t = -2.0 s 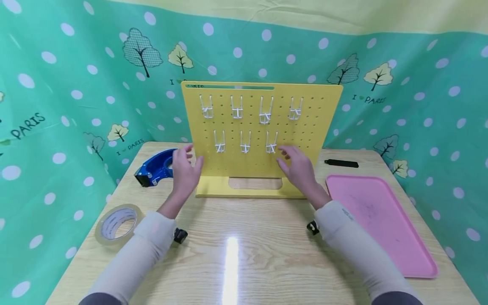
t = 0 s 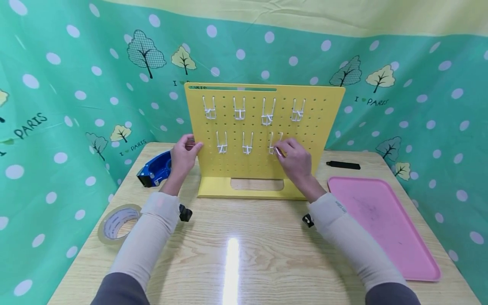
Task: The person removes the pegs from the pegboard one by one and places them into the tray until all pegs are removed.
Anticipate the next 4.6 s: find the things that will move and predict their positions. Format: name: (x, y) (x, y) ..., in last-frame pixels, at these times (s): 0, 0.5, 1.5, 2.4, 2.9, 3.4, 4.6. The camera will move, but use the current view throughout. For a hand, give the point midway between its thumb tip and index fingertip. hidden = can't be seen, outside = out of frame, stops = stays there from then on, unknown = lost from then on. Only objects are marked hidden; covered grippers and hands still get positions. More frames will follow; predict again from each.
white wire peg hook: (274, 147) (296, 159) (339, 188) (341, 190) stops
right hand: (272, 147) (294, 160) (339, 187) (346, 184) (337, 160) (293, 154) (244, 148)

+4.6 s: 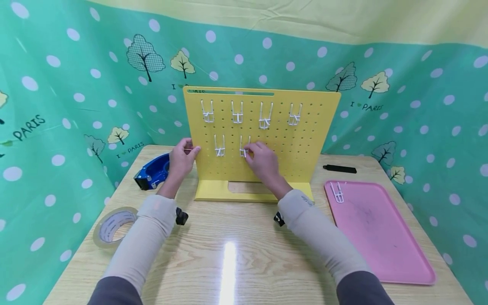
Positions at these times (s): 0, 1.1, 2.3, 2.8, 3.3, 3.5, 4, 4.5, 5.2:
white wire peg hook: (244, 150) (244, 150) (282, 160) (321, 164) (348, 169) (353, 175) (352, 191) (352, 194) (353, 195)
right hand: (242, 151) (241, 150) (280, 162) (321, 166) (349, 172) (355, 177) (354, 192) (354, 195) (367, 178)

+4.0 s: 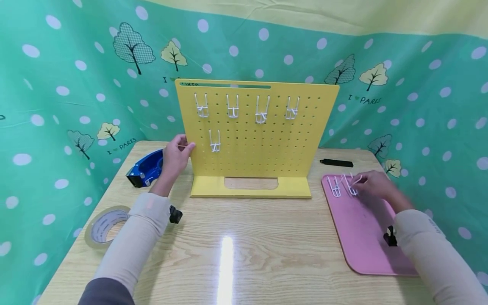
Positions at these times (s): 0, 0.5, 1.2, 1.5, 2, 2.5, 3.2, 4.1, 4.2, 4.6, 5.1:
right hand: (352, 187) (351, 191) (364, 173) (361, 158) (325, 152) (290, 156) (239, 154) (210, 146) stops

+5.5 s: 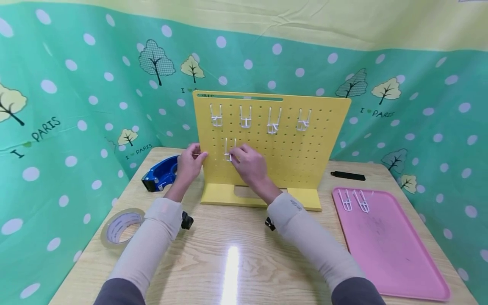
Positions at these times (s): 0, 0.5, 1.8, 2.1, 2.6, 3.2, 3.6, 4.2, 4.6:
white wire peg hook: (230, 153) (250, 161) (317, 177) (337, 178) (372, 181) (378, 198) (375, 203) stops
right hand: (226, 154) (248, 162) (318, 178) (338, 180) (373, 183) (380, 200) (376, 205) (381, 204) (388, 184)

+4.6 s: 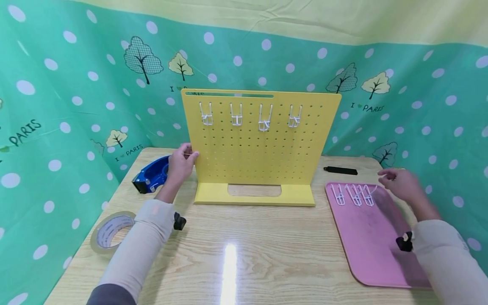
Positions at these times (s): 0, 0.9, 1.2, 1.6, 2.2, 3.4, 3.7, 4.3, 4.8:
white wire peg hook: (294, 119) (294, 119) (294, 119) (294, 119) (294, 119) (319, 136) (335, 148) (372, 171) (383, 190)
right hand: (379, 178) (323, 135) (306, 126) (295, 119) (293, 116) (318, 136) (335, 150) (372, 172) (383, 190)

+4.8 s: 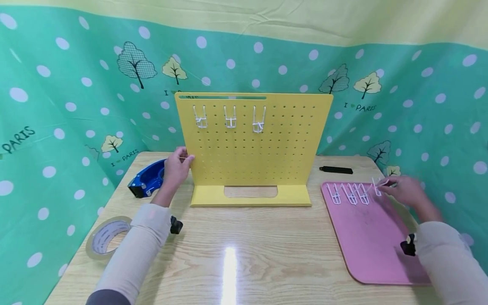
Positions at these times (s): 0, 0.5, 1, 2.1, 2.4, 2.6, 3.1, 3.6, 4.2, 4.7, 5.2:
right hand: (378, 188) (374, 197) (376, 197) (381, 194) (386, 179) (380, 168) (349, 152) (310, 137) (271, 127) (257, 124) (256, 123)

